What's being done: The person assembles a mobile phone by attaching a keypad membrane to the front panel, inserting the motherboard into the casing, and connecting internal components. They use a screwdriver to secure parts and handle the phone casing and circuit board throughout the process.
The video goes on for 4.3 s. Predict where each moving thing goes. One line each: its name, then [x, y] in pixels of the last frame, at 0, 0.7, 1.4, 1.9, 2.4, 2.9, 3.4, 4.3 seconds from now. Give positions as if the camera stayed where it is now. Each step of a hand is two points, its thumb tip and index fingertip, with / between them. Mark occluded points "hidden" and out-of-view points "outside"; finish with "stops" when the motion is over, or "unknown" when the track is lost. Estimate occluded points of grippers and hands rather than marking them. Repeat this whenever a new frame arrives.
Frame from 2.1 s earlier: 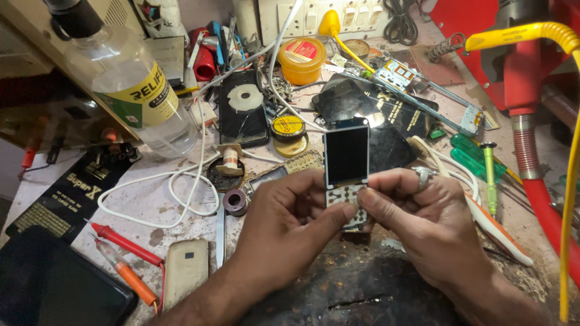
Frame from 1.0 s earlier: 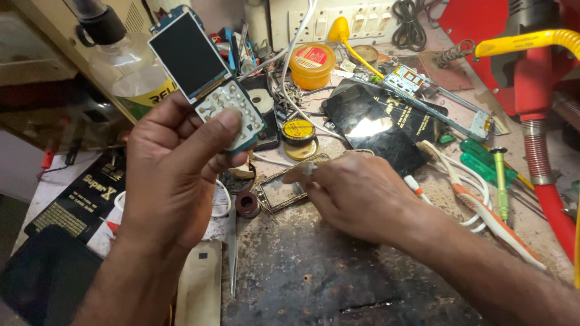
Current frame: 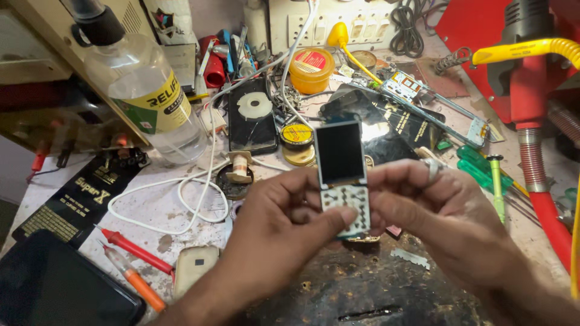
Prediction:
phone circuit board with screen: [343, 177] [365, 185] [358, 183] [364, 188] [349, 199] [342, 190] [349, 248] [345, 215]
left hand: [346, 215]/[348, 201] [353, 217]/[358, 208] [350, 224]/[353, 214] [354, 229]/[349, 217] [355, 215]/[334, 232] [347, 208]/[341, 217] [358, 235]/[354, 234] [346, 232]/[353, 223]
right hand: [390, 202]/[372, 185] [389, 204]/[384, 191] [374, 225]/[367, 200] [380, 212]/[376, 200] [372, 222]/[367, 211] [361, 224]/[357, 199] [314, 159]/[346, 95] [345, 89]/[354, 58]

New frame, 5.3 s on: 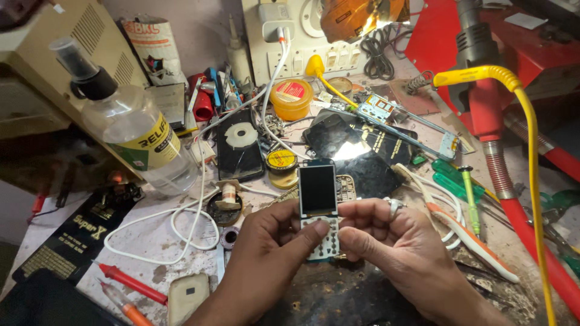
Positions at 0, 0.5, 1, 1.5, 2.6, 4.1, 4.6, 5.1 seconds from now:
phone circuit board with screen: [319, 211] [336, 218] [345, 221] [325, 289] [333, 301] [331, 297] stops
left hand: [326, 228]/[330, 221] [339, 238]/[345, 230] [339, 240]/[326, 202] [286, 183]/[295, 174] outside/[337, 284] outside/[327, 291] [314, 318]/[326, 287] [278, 194]/[294, 169]
right hand: [349, 233]/[339, 219] [360, 226]/[352, 227] [372, 229]/[363, 226] [357, 310]/[344, 297] [373, 325]/[372, 288] [357, 310]/[353, 291] [365, 297]/[364, 271] [519, 229]/[470, 178]

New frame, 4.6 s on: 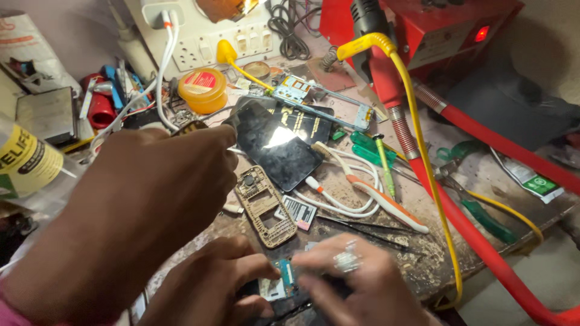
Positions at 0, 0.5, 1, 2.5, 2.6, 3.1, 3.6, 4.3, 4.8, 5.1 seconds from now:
phone circuit board with screen: [275, 283] [275, 280] [275, 279] [260, 274] [248, 276] stops
yellow soldering iron: [349, 49] [349, 49] [349, 49] [350, 41] [359, 33] [403, 172] [401, 181] [429, 170] [424, 167] [417, 170]
gold phone front casing with keypad: [185, 207] [185, 207] [185, 207] [185, 207] [185, 207] [193, 208] [213, 191] [242, 226] stops
left hand: [264, 308]/[273, 274] [207, 190]/[218, 161] [220, 219]/[217, 216] [270, 265]/[259, 242] [235, 218]/[227, 203] [189, 189]/[176, 171] [219, 218]/[207, 183] [160, 271]/[161, 218] [184, 193]/[186, 184] [202, 171]/[190, 172]
right hand: [307, 275]/[303, 250] [414, 179]/[375, 139] [277, 265]/[283, 202] [341, 41]/[350, 37] [356, 33]/[362, 36] [419, 192]/[437, 189] [429, 210]/[441, 203] [456, 211]/[433, 204] [452, 214]/[443, 191] [443, 210]/[440, 191]

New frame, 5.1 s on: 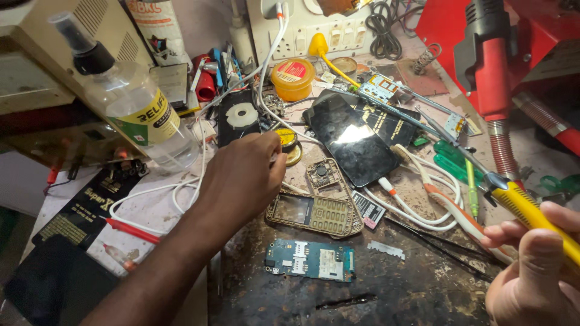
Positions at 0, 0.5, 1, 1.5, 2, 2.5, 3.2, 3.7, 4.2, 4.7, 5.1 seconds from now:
phone circuit board with screen: [310, 261] [310, 261] [310, 261] [310, 261] [310, 261] [310, 261] [310, 261] [310, 261] [310, 261] [310, 261] [324, 260]
yellow soldering iron: [513, 199] [512, 202] [513, 205] [507, 202] [505, 202] [505, 203] [507, 201] [508, 202] [507, 198] [392, 226] [378, 213]
left hand: [281, 156]/[270, 155] [288, 154]/[284, 153] [288, 156]/[287, 154] [289, 154]/[281, 152] [278, 174]/[281, 171] [281, 177]/[275, 174] [281, 176]/[275, 175] [282, 177]/[277, 175] [286, 170]/[279, 165] [319, 232]/[312, 226] [321, 270]/[315, 261]
right hand: [541, 250]/[538, 229] [536, 243]/[538, 228] [540, 247]/[539, 234] [534, 236]/[536, 229] [527, 235]/[531, 229] [527, 232]/[529, 228] [528, 231]/[529, 226] [528, 231]/[530, 228] [506, 227]/[534, 220] [351, 301]/[383, 259] [339, 288]/[367, 244]

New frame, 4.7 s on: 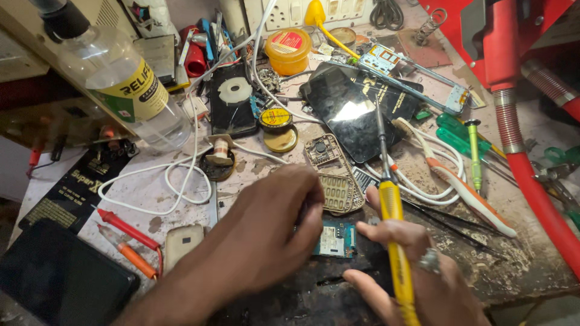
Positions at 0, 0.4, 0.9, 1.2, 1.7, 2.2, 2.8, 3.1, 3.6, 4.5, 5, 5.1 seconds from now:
phone circuit board with screen: [326, 240] [324, 235] [317, 227] stops
yellow soldering iron: [391, 201] [377, 188] [455, 224] [508, 275] [558, 292] [537, 314] [512, 295] [505, 298] stops
left hand: [317, 207]/[310, 202] [319, 247]/[313, 238] [329, 260]/[320, 246] [335, 268]/[327, 258] [340, 268]/[333, 264] [345, 270]/[335, 259] [345, 271]/[335, 260] [344, 269]/[336, 262] [345, 269]/[336, 261] [347, 269]/[336, 258] [344, 270]/[337, 261] [343, 272]/[336, 262]
right hand: [349, 275]/[382, 234] [337, 264]/[366, 219] [446, 262]/[448, 234] [537, 309]/[543, 262] [560, 290]/outside [555, 299]/[575, 271] [552, 296]/[571, 270] [544, 293]/[561, 268] [548, 291]/[563, 266] [555, 289]/[568, 267] stops

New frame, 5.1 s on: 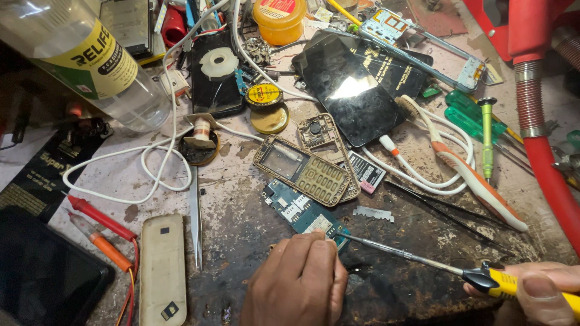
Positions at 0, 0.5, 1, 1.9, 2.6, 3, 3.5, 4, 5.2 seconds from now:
yellow soldering iron: [501, 283] [504, 284] [499, 285] [500, 283] [496, 285] [493, 283] [493, 284] [528, 281] [362, 194]
small purple solder wire spool: hidden hidden hidden hidden hidden hidden hidden [312, 270] [218, 180]
left hand: [334, 261]/[327, 251] [335, 257]/[327, 249] [335, 259]/[328, 247] [333, 261]/[326, 253] [334, 261]/[328, 251] [334, 259]/[328, 249] [331, 261]/[326, 249] [327, 253]/[320, 242] [257, 231]/[257, 194]
right hand: [553, 276]/[567, 254] [559, 276]/[570, 254] [554, 275]/[563, 254] [556, 276]/[562, 257] [558, 276]/[562, 258] [561, 277]/[564, 259] [562, 275]/[563, 259] [559, 271]/[558, 254] [309, 253]/[349, 202]

